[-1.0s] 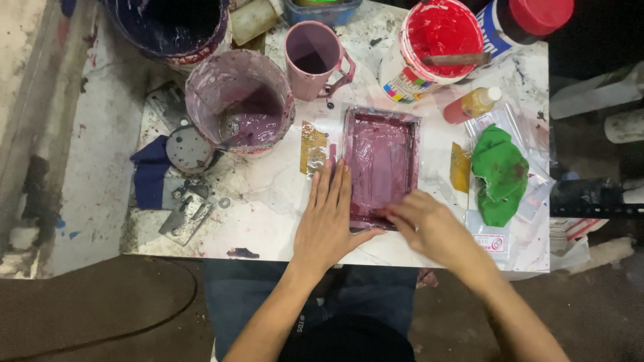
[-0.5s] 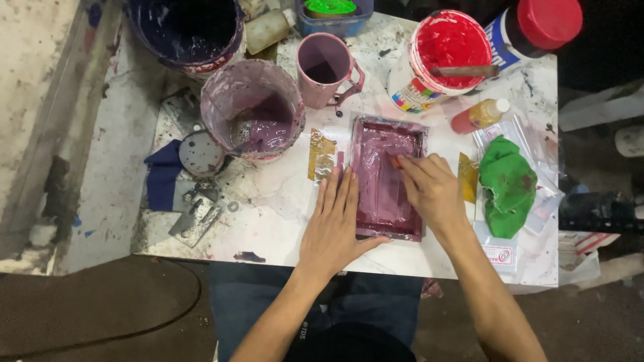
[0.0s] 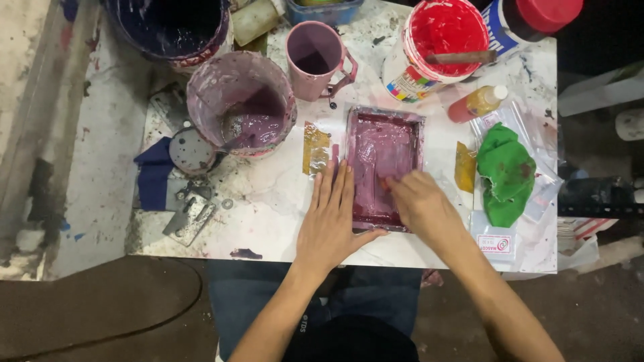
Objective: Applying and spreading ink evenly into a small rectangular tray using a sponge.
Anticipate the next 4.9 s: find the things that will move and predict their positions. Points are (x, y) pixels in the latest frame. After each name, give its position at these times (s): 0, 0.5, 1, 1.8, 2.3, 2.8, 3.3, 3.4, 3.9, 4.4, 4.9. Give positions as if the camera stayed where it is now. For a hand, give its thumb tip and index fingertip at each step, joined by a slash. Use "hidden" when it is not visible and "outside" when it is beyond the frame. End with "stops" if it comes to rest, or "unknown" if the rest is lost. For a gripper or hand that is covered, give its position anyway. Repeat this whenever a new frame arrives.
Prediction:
small ink-stained orange sponge: (385, 183) (392, 167) (400, 147) (383, 182) (403, 155) (400, 145) (384, 173) (384, 191) (416, 172) (408, 146) (410, 134)
right hand: (393, 188)/(387, 188) (398, 172)/(397, 167) (405, 151)/(406, 144) (391, 187)/(384, 184) (404, 164)/(404, 155) (406, 151)/(412, 146) (390, 177)/(385, 178) (387, 198)/(384, 200) (415, 178)/(417, 167) (412, 151)/(420, 144) (413, 140)/(414, 130)

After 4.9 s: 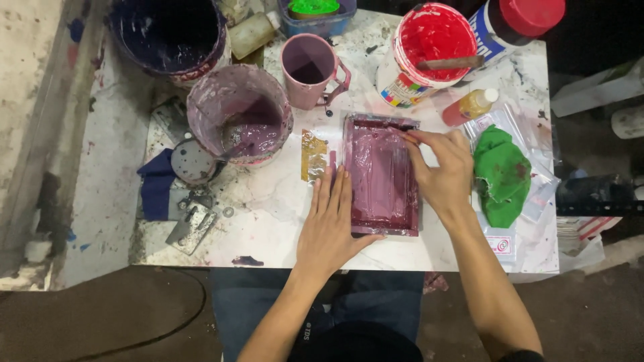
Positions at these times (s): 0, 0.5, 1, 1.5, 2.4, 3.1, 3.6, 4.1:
small ink-stained orange sponge: (406, 137) (398, 180) (400, 201) (394, 146) (384, 134) (391, 131) (404, 137) (392, 128)
right hand: (408, 143)/(409, 133) (402, 186)/(397, 183) (402, 208)/(399, 204) (390, 156)/(388, 147) (380, 143)/(382, 132) (390, 137)/(393, 124) (404, 142)/(409, 130) (394, 129)/(398, 114)

